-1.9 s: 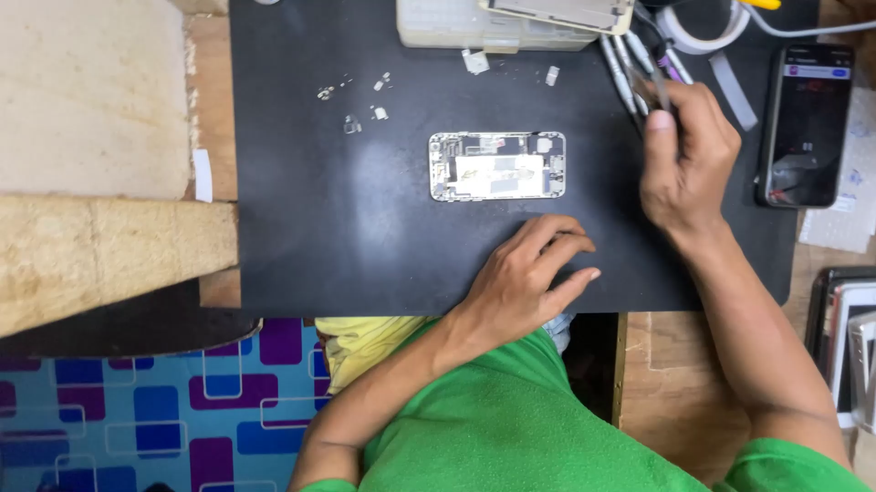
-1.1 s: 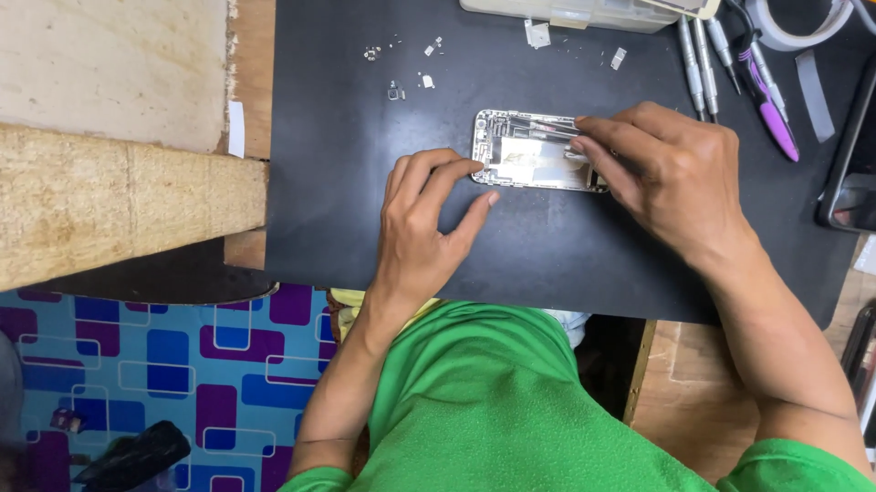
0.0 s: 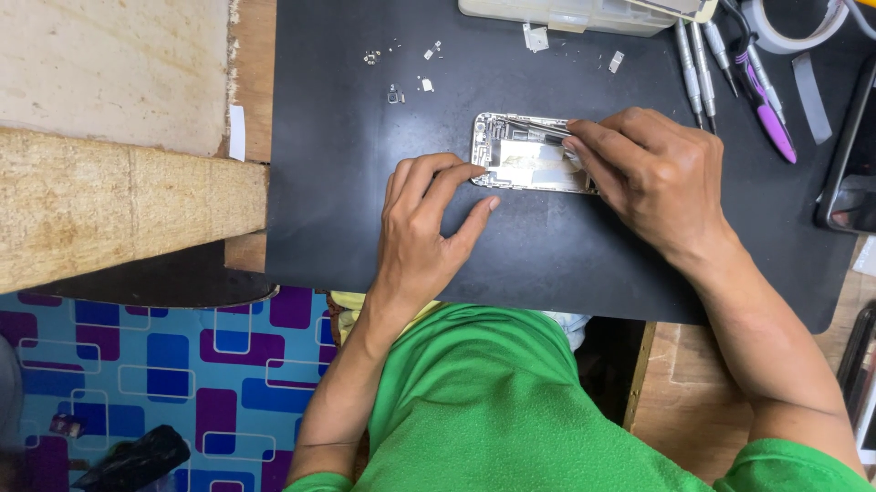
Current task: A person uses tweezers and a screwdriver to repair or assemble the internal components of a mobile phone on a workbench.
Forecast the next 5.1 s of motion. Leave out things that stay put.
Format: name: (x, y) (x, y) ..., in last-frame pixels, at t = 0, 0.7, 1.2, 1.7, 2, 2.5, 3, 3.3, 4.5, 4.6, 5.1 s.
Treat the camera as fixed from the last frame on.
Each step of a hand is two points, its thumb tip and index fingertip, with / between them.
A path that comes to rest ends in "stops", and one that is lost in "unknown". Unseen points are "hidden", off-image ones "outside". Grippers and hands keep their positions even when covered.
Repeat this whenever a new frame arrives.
metal tweezers: (547, 128) (548, 128) (549, 129) (549, 130) (550, 130) (549, 130) (549, 131) (557, 143) (541, 181) stops
left hand: (492, 196)/(481, 171) (492, 196)/(481, 171) (492, 196)/(481, 171) (491, 197)/(481, 172) (492, 197)/(481, 172) (492, 197)/(481, 172) (493, 197)/(482, 173) (486, 188)/(475, 153) (466, 175)/(471, 167) stops
right hand: (570, 135)/(575, 128) (571, 136)/(578, 129) (570, 134)/(577, 130) (573, 138)/(580, 134) (574, 139)/(579, 131) (572, 138)/(576, 132) (571, 137)/(578, 133) (578, 153)/(579, 149) (555, 186)/(555, 179) stops

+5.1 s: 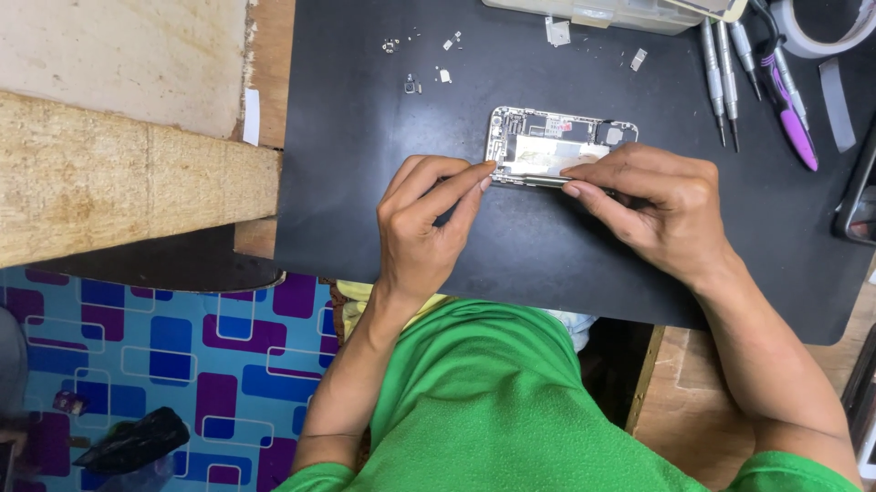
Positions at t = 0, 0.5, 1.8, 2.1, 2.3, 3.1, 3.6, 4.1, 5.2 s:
metal tweezers: (553, 179) (555, 175) (558, 149) (558, 150) (558, 150) (795, 105) (762, 97) hidden (759, 113)
silver screwdriver with green cap: (727, 77) (727, 77) (727, 77) (727, 77) (727, 77) (727, 77) (727, 77) (725, 52) (573, 123)
left hand: (481, 175)/(491, 165) (484, 173)/(489, 153) (498, 185)/(493, 155) (499, 187)/(494, 156) (499, 187)/(493, 156) (502, 185)/(499, 154) (504, 188)/(499, 153) (503, 190)/(496, 153) (489, 175)/(484, 151)
right hand: (569, 190)/(571, 180) (574, 185)/(575, 175) (577, 156)/(573, 154) (576, 157)/(573, 154) (576, 157)/(572, 154) (793, 112)/(799, 97) (737, 86)/(756, 75) (710, 80)/(736, 71) (556, 135)/(622, 103)

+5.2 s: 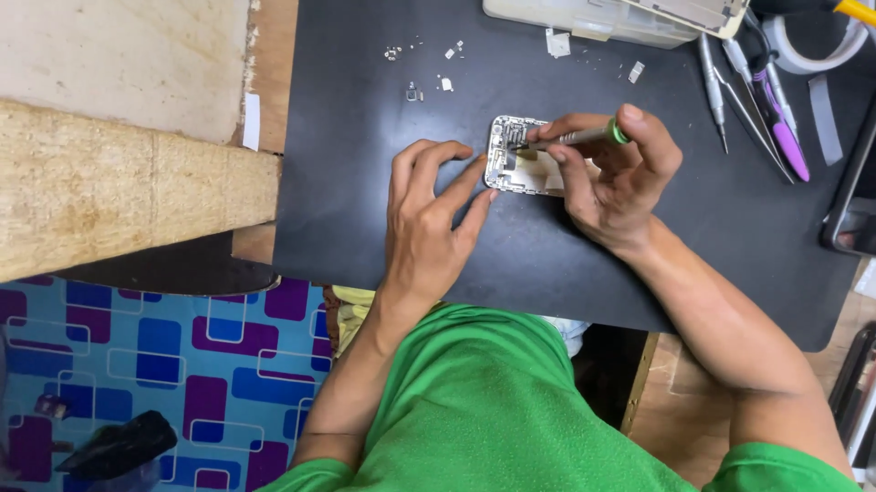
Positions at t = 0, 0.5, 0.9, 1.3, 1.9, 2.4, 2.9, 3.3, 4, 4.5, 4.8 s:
silver screwdriver with green cap: (578, 137) (567, 138) (563, 140) (559, 138) (544, 140) (538, 136) (545, 133) (543, 145) (549, 136) (552, 136) (556, 130)
right hand: (558, 147)/(626, 119) (550, 144)/(614, 119) (549, 147)/(607, 121) (547, 147)/(605, 122) (530, 147)/(575, 109) (523, 144)/(560, 98) (527, 141)/(564, 94) (522, 146)/(552, 99) (519, 136)/(551, 83) (522, 133)/(551, 85) (526, 132)/(556, 80)

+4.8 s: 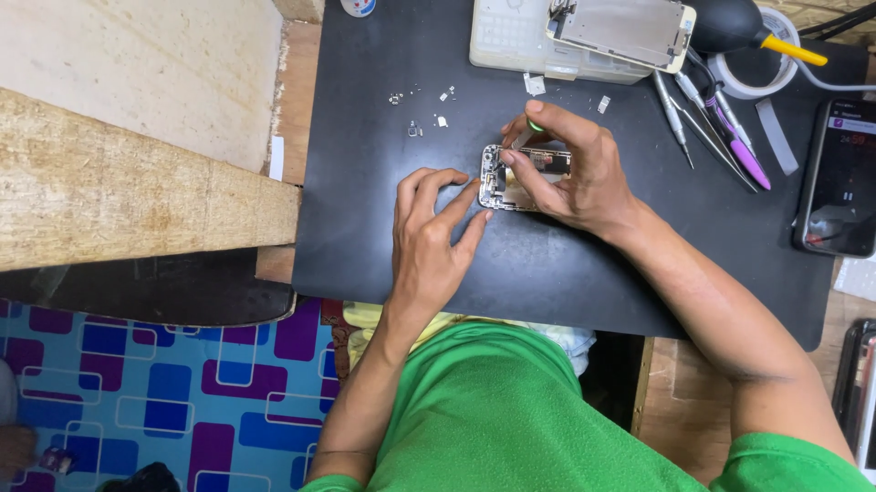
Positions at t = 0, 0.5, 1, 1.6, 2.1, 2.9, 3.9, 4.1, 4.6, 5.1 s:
silver screwdriver with green cap: (524, 137) (672, 65) (758, 145) (707, 100) (678, 116) stops
left hand: (487, 212)/(479, 182) (493, 212)/(482, 178) (525, 225)/(506, 181) (529, 232)/(509, 184) (528, 229)/(507, 188) (506, 223)/(484, 193) (504, 237)/(484, 197) (505, 238)/(485, 197) (503, 229)/(484, 192) (483, 205)/(484, 187)
right hand: (510, 153)/(529, 108) (646, 83)/(744, 21) (738, 160)/(767, 123) (705, 124)/(703, 108) (648, 153)/(652, 128) (511, 236)/(501, 197) (507, 235)/(505, 194) (505, 232)/(501, 193) (506, 225)/(513, 194) (520, 206)/(526, 192)

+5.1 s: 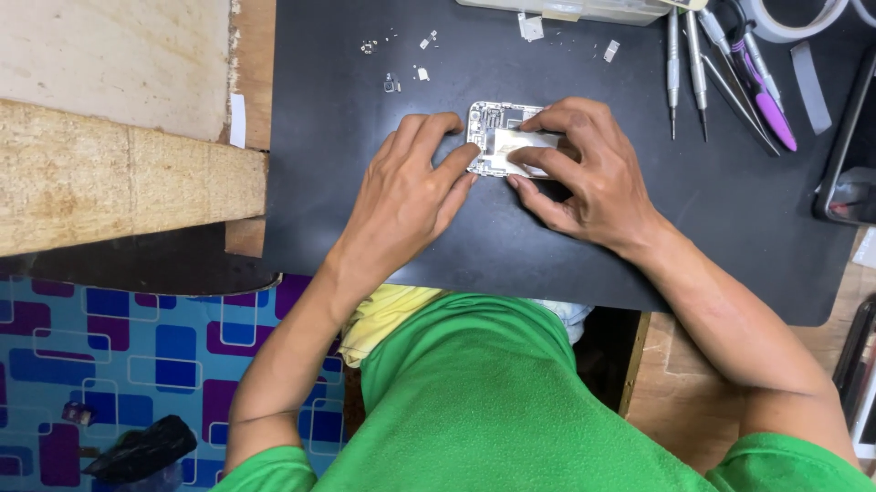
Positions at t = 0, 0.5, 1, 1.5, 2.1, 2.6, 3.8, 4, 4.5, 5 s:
silver screwdriver with green cap: (695, 66) (695, 66) (695, 66) (696, 39) (554, 75) (510, 88) (496, 95) (493, 96) (493, 103) (501, 100)
right hand: (510, 172)/(517, 156) (533, 160)/(540, 137) (731, 82)/(734, 74) (702, 63)/(714, 56) (532, 99)/(612, 39) (507, 115)/(558, 67) (498, 120)/(535, 74) stops

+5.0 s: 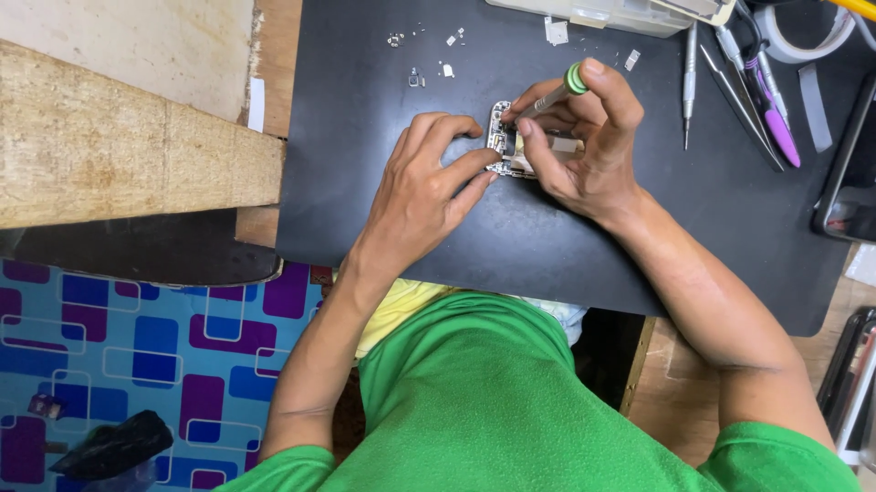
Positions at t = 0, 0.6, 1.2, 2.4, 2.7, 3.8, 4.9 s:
metal tweezers: (743, 108) (743, 108) (743, 108) (770, 93) (704, 120) (573, 157) (554, 97)
silver screwdriver with green cap: (547, 100) (563, 89) (572, 76) (721, 125) stops
right hand: (523, 125)/(582, 78) (530, 116)/(603, 61) (533, 103)/(648, 22) (790, 124)/(795, 110) (734, 145)/(727, 109) (563, 165)/(560, 146) (554, 104)/(552, 91)

